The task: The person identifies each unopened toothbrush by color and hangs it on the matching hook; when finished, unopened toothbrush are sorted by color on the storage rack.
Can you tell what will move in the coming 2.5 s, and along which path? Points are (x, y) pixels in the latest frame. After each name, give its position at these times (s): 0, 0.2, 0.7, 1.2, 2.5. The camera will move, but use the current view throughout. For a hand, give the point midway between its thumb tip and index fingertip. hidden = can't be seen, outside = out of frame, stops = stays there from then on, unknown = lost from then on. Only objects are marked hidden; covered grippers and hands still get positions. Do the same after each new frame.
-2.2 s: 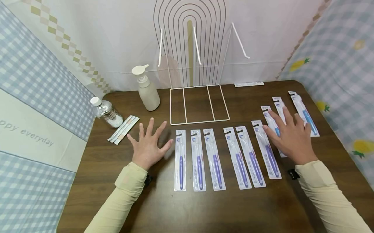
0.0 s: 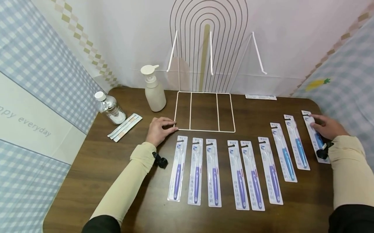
blue toothbrush in blister pack: (316, 137) (316, 136) (322, 126) (309, 103) (246, 69)
right hand: (313, 118) (313, 118) (321, 106) (309, 86) (253, 55)

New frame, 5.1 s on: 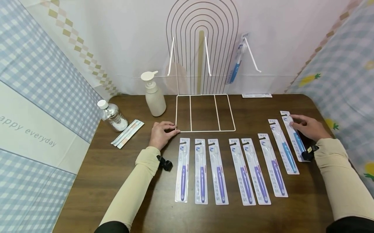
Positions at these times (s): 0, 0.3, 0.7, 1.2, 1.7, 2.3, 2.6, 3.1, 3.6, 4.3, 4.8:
blue toothbrush in blister pack: (295, 137) (296, 135) (298, 111) (279, 96) (262, 94) (259, 98) (252, 97) (241, 70) (240, 65) stops
right hand: (291, 120) (293, 117) (297, 95) (282, 81) (268, 81) (266, 84) (259, 81) (249, 56) (247, 51) (275, 74) (280, 121)

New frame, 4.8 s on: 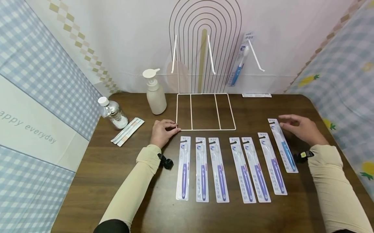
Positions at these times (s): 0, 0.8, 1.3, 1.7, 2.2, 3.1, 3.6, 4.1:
blue toothbrush in blister pack: (283, 146) (283, 144) (286, 125) (282, 97) (270, 96) (249, 89) (242, 68) (241, 65)
right hand: (280, 120) (278, 127) (282, 109) (283, 86) (272, 82) (258, 75) (250, 56) (252, 54)

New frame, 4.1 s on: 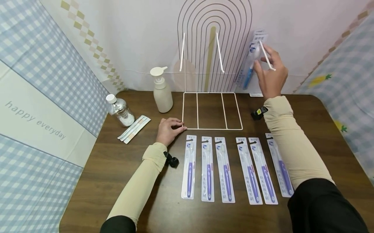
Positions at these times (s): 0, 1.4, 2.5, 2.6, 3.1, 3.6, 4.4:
purple toothbrush in blister pack: (280, 165) (280, 165) (277, 134) (270, 128) (239, 102) (222, 98) (213, 63)
right hand: (262, 52) (278, 143) (277, 118) (272, 112) (242, 86) (225, 81) (219, 49)

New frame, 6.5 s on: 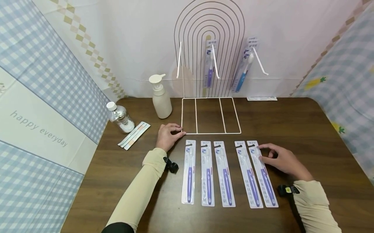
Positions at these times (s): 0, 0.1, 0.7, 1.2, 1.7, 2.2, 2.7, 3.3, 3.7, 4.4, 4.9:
purple toothbrush in blister pack: (262, 173) (263, 173) (263, 163) (241, 117) (224, 105) (211, 87) (209, 72) (210, 68) stops
right hand: (259, 153) (259, 152) (260, 142) (245, 104) (229, 90) (217, 72) (216, 59) (228, 67) (245, 103) (246, 150) (245, 153)

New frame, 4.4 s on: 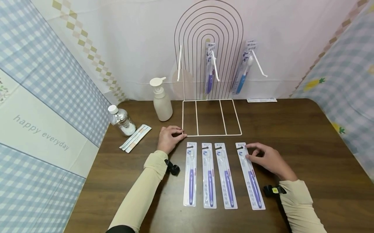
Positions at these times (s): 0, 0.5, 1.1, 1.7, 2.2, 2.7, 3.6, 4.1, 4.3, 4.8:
purple toothbrush in blister pack: (250, 176) (250, 176) (249, 170) (234, 117) (222, 109) (211, 89) (211, 74) stops
right hand: (246, 151) (246, 155) (245, 148) (235, 101) (225, 91) (216, 75) (216, 65) (224, 80) (227, 99) (226, 148)

